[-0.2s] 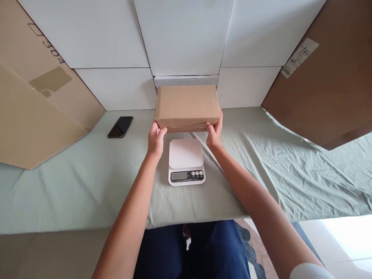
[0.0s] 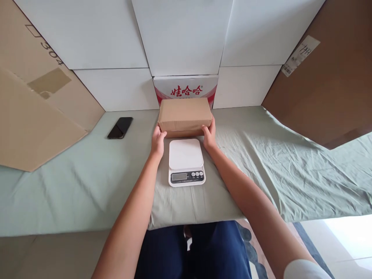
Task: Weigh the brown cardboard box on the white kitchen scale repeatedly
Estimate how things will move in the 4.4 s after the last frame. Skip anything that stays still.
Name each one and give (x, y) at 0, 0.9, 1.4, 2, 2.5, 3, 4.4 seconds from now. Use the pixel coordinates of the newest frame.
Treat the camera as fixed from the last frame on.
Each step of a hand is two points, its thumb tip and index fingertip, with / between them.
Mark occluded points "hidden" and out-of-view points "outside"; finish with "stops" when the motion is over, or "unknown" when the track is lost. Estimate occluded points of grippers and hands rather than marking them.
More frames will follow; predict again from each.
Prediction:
brown cardboard box: (185, 117) (186, 120) (186, 120) (186, 120) (186, 120) (186, 118) (187, 140)
left hand: (167, 131)/(167, 123) (151, 129)/(141, 118) (161, 130)/(156, 120) (165, 132)/(166, 122) (166, 132)/(168, 124) unknown
right hand: (202, 126)/(207, 112) (227, 122)/(235, 116) (216, 122)/(220, 114) (205, 128)/(205, 116) (204, 128)/(203, 118) (202, 127)/(204, 115) (210, 158)/(219, 134)

